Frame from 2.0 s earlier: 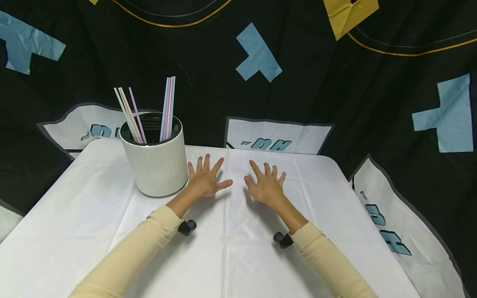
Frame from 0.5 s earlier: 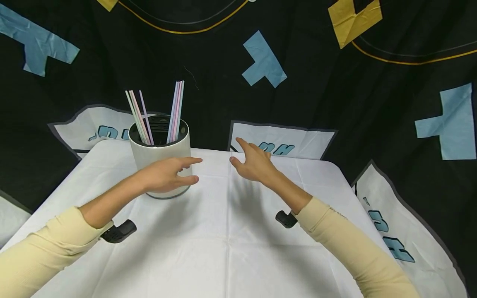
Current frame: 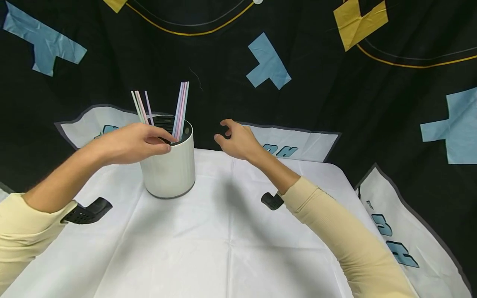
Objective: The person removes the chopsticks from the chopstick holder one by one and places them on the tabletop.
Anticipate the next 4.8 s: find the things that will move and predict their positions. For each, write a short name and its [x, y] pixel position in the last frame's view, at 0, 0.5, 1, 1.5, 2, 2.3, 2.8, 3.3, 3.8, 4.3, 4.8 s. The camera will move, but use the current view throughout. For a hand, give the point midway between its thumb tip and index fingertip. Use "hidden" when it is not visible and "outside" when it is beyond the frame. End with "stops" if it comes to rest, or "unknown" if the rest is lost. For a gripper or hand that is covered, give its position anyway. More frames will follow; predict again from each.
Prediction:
white cylindrical chopstick holder: [168, 161] [168, 161] [168, 161] [166, 158] [166, 158] [166, 158] [178, 161] [208, 165] [228, 168] [232, 169] [233, 170]
light blue chopstick: [183, 119] [183, 119] [183, 119] [183, 119] [183, 119] [183, 119] [196, 123] [229, 129] [253, 133] [258, 134] [258, 134]
pink chopstick: [181, 119] [181, 119] [181, 119] [181, 119] [181, 119] [181, 119] [194, 123] [227, 129] [251, 133] [256, 134] [256, 134]
purple chopstick: [179, 119] [179, 119] [179, 119] [179, 119] [179, 119] [179, 119] [192, 123] [225, 129] [248, 133] [254, 134] [254, 134]
light blue chopstick: [177, 119] [177, 119] [177, 119] [177, 119] [177, 119] [177, 119] [189, 123] [223, 129] [246, 133] [251, 134] [251, 134]
left hand: [173, 145] [136, 118] [131, 121] [141, 125] [143, 126] [143, 125] [155, 128] [188, 132] [210, 135] [216, 137] [217, 139]
right hand: [220, 130] [198, 122] [192, 126] [189, 127] [190, 129] [190, 128] [202, 131] [233, 134] [254, 138] [260, 140] [260, 141]

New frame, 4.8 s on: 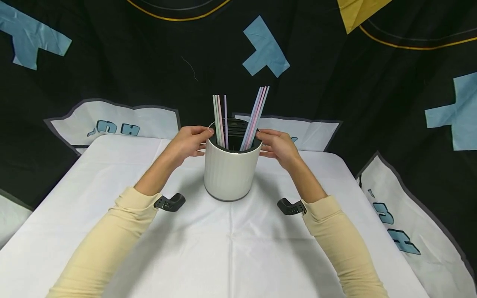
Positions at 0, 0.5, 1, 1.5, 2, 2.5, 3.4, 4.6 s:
light blue chopstick: [256, 126] [256, 126] [256, 126] [256, 126] [255, 127] [262, 110] [298, 118] [321, 177]
right hand: [258, 133] [258, 133] [259, 133] [262, 119] [258, 124] [267, 102] [301, 109] [321, 167]

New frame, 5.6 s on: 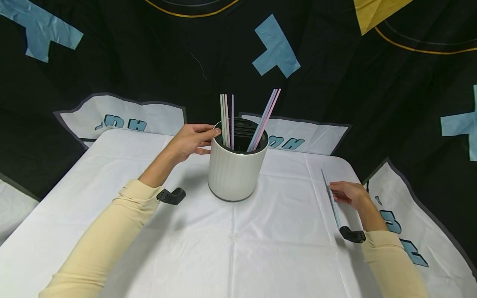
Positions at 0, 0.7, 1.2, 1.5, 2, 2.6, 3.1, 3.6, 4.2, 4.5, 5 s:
pink chopstick: [263, 127] [263, 127] [263, 127] [263, 127] [263, 127] [263, 127] [263, 127] [262, 128] [266, 124] [276, 110] [320, 94]
right hand: [330, 186] [331, 184] [331, 184] [332, 185] [330, 174] [303, 139] [277, 126] [266, 126] [269, 120] [281, 105] [326, 85]

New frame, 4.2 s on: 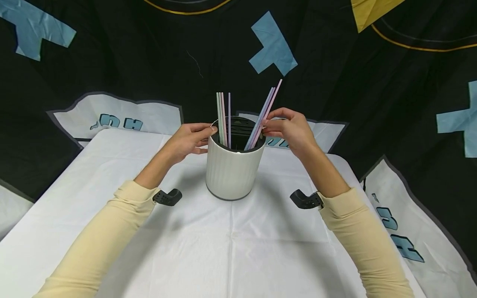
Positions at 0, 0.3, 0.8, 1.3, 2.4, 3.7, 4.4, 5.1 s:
pink chopstick: [263, 123] [273, 108] [317, 92] [337, 141] [326, 188] [323, 193] stops
right hand: [266, 119] [278, 103] [323, 83] [340, 130] [324, 176] [322, 182] [324, 181] [321, 165]

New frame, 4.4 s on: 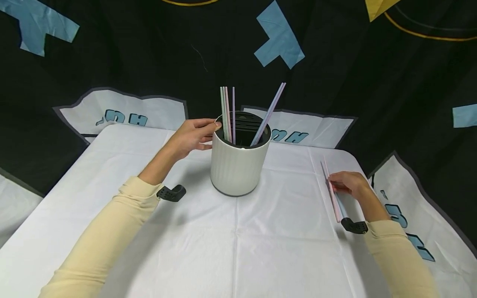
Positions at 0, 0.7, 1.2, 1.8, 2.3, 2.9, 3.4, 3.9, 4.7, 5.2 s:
purple chopstick: [265, 123] [265, 123] [265, 123] [265, 123] [265, 123] [283, 102] [316, 92] [318, 140] [327, 180] [325, 188]
right hand: [330, 178] [329, 161] [301, 130] [279, 114] [269, 119] [289, 97] [323, 80] [321, 125] [326, 164] [323, 173]

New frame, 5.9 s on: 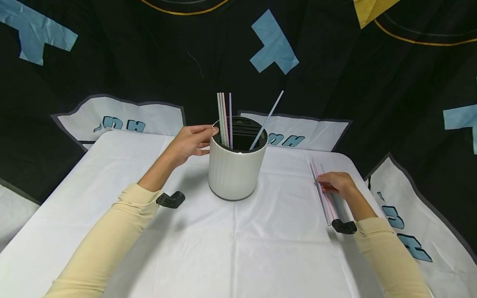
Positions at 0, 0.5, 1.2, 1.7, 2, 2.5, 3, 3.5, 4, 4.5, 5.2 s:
light blue chopstick: [263, 128] [263, 128] [263, 128] [263, 128] [263, 128] [263, 128] [262, 128] [272, 117] [311, 92] [315, 131] [315, 170]
right hand: [319, 179] [324, 177] [305, 148] [291, 126] [278, 122] [269, 123] [266, 124] [277, 110] [320, 81] [320, 115] [315, 155]

